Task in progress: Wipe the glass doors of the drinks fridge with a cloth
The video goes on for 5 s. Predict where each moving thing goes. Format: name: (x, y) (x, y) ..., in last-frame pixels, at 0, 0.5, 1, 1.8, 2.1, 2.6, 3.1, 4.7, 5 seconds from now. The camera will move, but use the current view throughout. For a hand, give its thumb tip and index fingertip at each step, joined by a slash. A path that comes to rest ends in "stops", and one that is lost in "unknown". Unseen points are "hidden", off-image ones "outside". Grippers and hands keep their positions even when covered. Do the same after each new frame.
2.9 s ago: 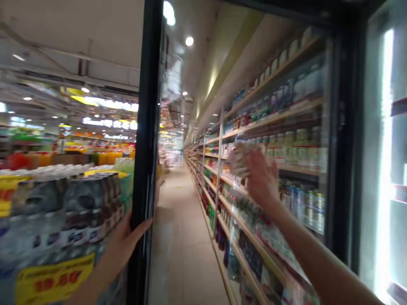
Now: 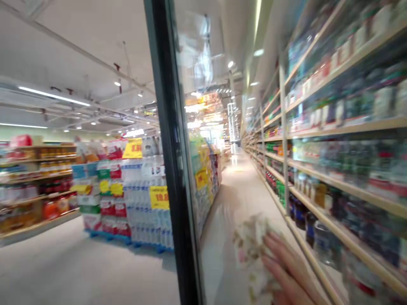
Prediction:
crumpled patterned cleaning cloth: (259, 254) (340, 211) (395, 222) (269, 178) (266, 184) (273, 186) (320, 250) (331, 289) outside
right hand: (274, 278)/(262, 257) (402, 241)/(401, 210) unknown

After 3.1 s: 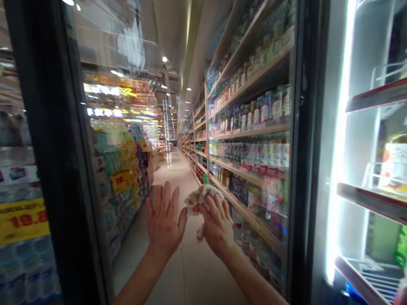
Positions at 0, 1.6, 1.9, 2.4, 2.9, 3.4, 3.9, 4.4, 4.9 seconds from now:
crumpled patterned cleaning cloth: (203, 203) (207, 224) (211, 229) (187, 222) (258, 204) (216, 226) (270, 218) (269, 229) (258, 227)
left hand: (183, 208)/(180, 189) (228, 246)/(231, 223) (223, 245)/(215, 221) (189, 224)/(188, 209) (178, 234)/(169, 217) (180, 240)/(174, 227) unknown
right hand: (223, 209)/(216, 195) (216, 243)/(219, 228) (230, 240)/(225, 233) (186, 247)/(183, 228) (244, 214)/(253, 200) (228, 232)/(218, 220) (257, 230)/(260, 218) (258, 242)/(266, 228) (258, 235)/(259, 222)

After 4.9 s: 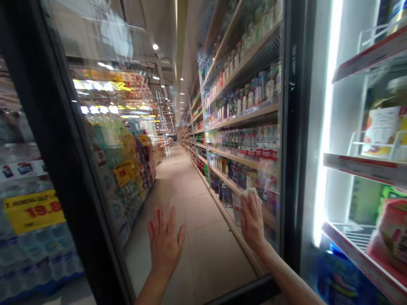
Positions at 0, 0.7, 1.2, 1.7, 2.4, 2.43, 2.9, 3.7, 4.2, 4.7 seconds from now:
crumpled patterned cleaning cloth: (249, 199) (199, 213) (187, 211) (150, 207) (163, 225) (156, 219) (131, 180) (150, 165) (182, 191) (160, 154)
left hand: (181, 222)/(174, 208) (177, 238)/(176, 222) (196, 224)/(190, 204) (154, 211)/(162, 198) (161, 220)/(173, 211) (155, 216)/(163, 206) (145, 199)/(138, 185) (159, 175)/(153, 155) (180, 190)/(189, 175) (172, 168)/(167, 148)
right hand: (249, 207)/(249, 194) (209, 217)/(195, 208) (199, 231)/(188, 218) (222, 218)/(212, 207) (221, 221)/(212, 209) (222, 221)/(212, 209) (221, 220)/(212, 209) (212, 207)/(205, 193) stops

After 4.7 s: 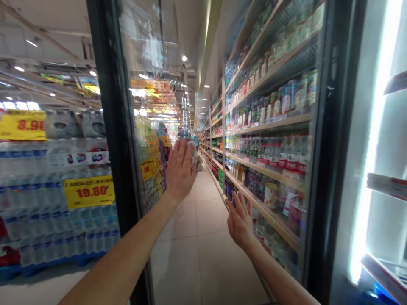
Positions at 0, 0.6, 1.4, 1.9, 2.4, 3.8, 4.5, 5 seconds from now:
crumpled patterned cleaning cloth: (191, 158) (207, 175) (300, 164) (260, 147) (235, 148) (175, 122) (159, 219) (203, 192)
left hand: (199, 171)/(198, 152) (198, 195)/(184, 171) (200, 197)/(184, 173) (200, 179)/(187, 155) (198, 175)/(186, 153) (152, 178)/(141, 156) (144, 200)/(139, 179) (178, 221)/(176, 202)
right hand: (232, 215)/(227, 200) (200, 187)/(194, 175) (287, 167)/(296, 152) (251, 157)/(249, 142) (240, 157)/(230, 146) (173, 143)/(163, 132) (155, 228)/(144, 224) (200, 216)/(191, 205)

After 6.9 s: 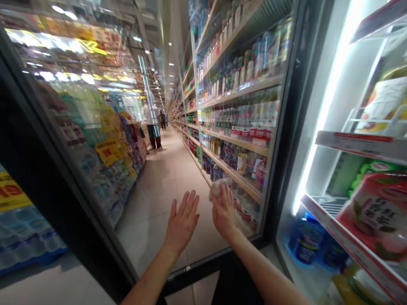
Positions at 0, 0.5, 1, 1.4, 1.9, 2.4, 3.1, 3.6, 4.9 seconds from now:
crumpled patterned cleaning cloth: (219, 191) (229, 192) (258, 182) (231, 180) (230, 174) (248, 165) (240, 149) (198, 156) (251, 116)
left hand: (196, 210)/(198, 194) (196, 211)/(199, 196) (197, 211)/(199, 195) (196, 208)/(196, 192) (192, 202)/(188, 187) (192, 202)/(188, 187) (175, 203)/(171, 187) (164, 173)/(154, 154) (169, 172)/(160, 153)
right hand: (222, 200)/(216, 188) (228, 202)/(222, 192) (245, 193)/(253, 180) (226, 193)/(227, 179) (220, 188)/(219, 175) (236, 179)/(242, 164) (226, 166)/(229, 151) (207, 164)/(197, 151) (235, 131)/(239, 111)

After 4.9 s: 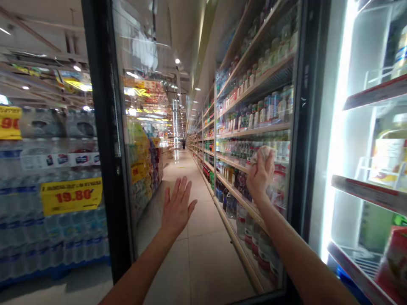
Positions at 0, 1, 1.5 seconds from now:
crumpled patterned cleaning cloth: (265, 158) (227, 166) (201, 178)
left hand: (193, 198)/(191, 182) (239, 179)/(237, 162) (204, 186)/(210, 174)
right hand: (251, 168)/(254, 153) (248, 181)/(252, 167) (244, 181)/(247, 167)

